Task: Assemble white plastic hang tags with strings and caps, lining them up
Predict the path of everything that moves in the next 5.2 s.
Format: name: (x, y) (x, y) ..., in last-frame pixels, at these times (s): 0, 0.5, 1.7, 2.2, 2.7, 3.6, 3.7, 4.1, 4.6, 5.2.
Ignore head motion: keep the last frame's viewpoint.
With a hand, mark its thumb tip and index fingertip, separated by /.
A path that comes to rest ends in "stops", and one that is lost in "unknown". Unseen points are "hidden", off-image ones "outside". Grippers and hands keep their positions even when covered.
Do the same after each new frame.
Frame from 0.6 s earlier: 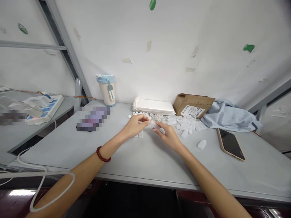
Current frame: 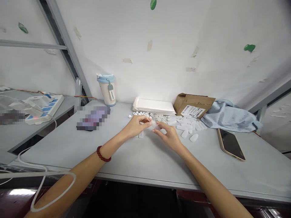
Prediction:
white plastic hang tag: (154, 124) (154, 125) (149, 129) (146, 131) (146, 132) (145, 133) stops
left hand: (154, 123)/(153, 124) (151, 124)/(153, 126) (149, 135)/(153, 125) (149, 136)/(150, 129) (148, 137)/(149, 129) (144, 138)/(149, 129) (145, 138)/(149, 130) (144, 138)/(149, 130) (148, 137)/(151, 129) (145, 126)/(150, 124)
right hand: (153, 130)/(153, 125) (153, 130)/(152, 124) (153, 130)/(147, 127) (149, 135)/(146, 130) (150, 137)/(146, 131) (149, 137)/(145, 132) (149, 137)/(145, 132) (149, 137)/(145, 132) (150, 135)/(146, 131) (175, 126)/(170, 120)

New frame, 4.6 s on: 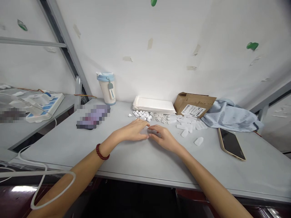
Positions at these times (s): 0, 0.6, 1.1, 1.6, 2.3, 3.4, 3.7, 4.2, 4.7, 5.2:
white plastic hang tag: hidden (171, 121) (171, 120) (172, 115) (170, 116) (164, 117) (164, 118) stops
left hand: (148, 136)/(151, 128) (145, 125)/(150, 123) (146, 126)/(150, 124) (146, 124)/(151, 123) (154, 122)/(156, 122) (150, 114)/(152, 110) (150, 120)/(155, 108) (150, 120)/(155, 110) (151, 122)/(155, 109) (150, 122)/(156, 111)
right hand: (150, 134)/(146, 130) (175, 125)/(170, 120) (173, 121)/(168, 121) (170, 119)/(169, 112) (169, 119)/(170, 113) (167, 122)/(165, 118) (166, 122)/(164, 118) (165, 123)/(163, 120) (164, 123)/(163, 121) (163, 121)/(162, 120)

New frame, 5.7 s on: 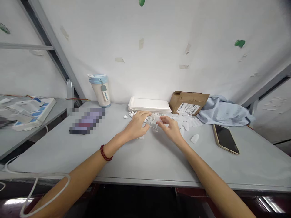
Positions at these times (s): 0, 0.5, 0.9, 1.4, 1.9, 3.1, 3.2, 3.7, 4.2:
white plastic hang tag: (157, 117) (155, 119) (153, 121) (152, 121) (152, 121) (152, 122) (152, 122) (152, 122) (154, 124)
left hand: (147, 123)/(154, 115) (147, 123)/(153, 117) (152, 119)/(151, 118) (152, 120)/(151, 114) (152, 119)/(152, 118) (153, 118)/(153, 120) (153, 119)/(152, 120) (154, 121)/(151, 121) (154, 122)/(152, 123)
right hand: (158, 121)/(157, 120) (155, 123)/(155, 121) (154, 126)/(153, 122) (152, 126)/(151, 122) (152, 125)/(150, 122) (153, 126)/(151, 123) (153, 126)/(151, 123) (152, 126)/(151, 121) (153, 124)/(152, 120)

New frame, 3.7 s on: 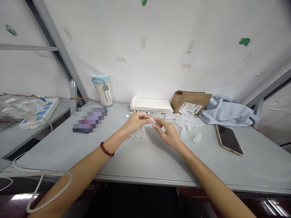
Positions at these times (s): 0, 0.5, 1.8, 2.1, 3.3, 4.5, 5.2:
white plastic hang tag: (154, 122) (156, 123) (149, 128) (148, 131) stops
white plastic hang tag: (183, 132) (183, 132) (183, 132) (183, 132) (183, 132) (183, 132) (163, 122)
left hand: (156, 121)/(152, 121) (156, 122)/(154, 122) (150, 134)/(150, 125) (149, 137)/(150, 129) (149, 138)/(151, 127) (148, 120)/(149, 121) (150, 119)/(149, 121)
right hand: (154, 125)/(153, 121) (155, 123)/(154, 120) (156, 126)/(153, 125) (158, 128)/(154, 128) (160, 123)/(156, 124) (184, 120)/(186, 123) (163, 125)/(168, 129)

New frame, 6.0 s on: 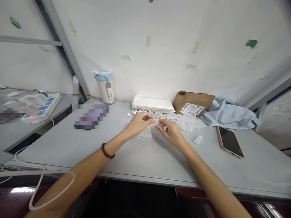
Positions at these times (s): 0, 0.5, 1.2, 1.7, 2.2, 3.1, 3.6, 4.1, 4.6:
white plastic hang tag: (156, 122) (157, 124) (158, 123) (154, 127) (155, 130) (152, 132) stops
left hand: (156, 119)/(154, 121) (157, 122)/(158, 124) (156, 127)/(162, 118) (158, 130)/(161, 122) (154, 136)/(158, 125) (152, 136)/(156, 127) (156, 132)/(156, 121) (156, 125)/(157, 126) (155, 126)/(155, 125)
right hand: (156, 126)/(157, 124) (155, 127)/(156, 121) (157, 122)/(160, 120) (157, 120)/(157, 123) (163, 118)/(163, 122) (164, 126)/(164, 128) (165, 121)/(166, 123) (165, 121)/(167, 124) unknown

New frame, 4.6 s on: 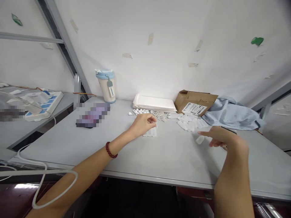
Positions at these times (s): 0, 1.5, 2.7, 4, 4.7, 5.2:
white plastic hang tag: (200, 139) (160, 123) (161, 123) (161, 129) stops
left hand: (157, 125)/(156, 124) (162, 122)/(159, 120) (160, 120)/(160, 122) (161, 134)/(164, 126) (158, 138)/(158, 125) (153, 139)/(152, 127)

